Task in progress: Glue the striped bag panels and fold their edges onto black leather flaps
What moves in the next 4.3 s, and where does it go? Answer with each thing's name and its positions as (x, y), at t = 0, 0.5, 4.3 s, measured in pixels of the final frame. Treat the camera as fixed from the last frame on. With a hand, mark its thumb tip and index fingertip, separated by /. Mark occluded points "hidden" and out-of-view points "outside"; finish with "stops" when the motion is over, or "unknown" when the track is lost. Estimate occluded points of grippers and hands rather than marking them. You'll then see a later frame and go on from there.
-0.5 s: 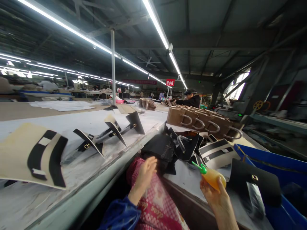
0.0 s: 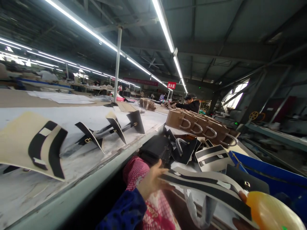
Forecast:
amber glue bottle with green nozzle: (210, 182) (212, 182) (173, 183)
black and cream striped bag panel: (206, 187) (154, 183) (158, 175)
left hand: (164, 161)/(172, 169) (131, 180)/(133, 175) (139, 195)/(140, 189)

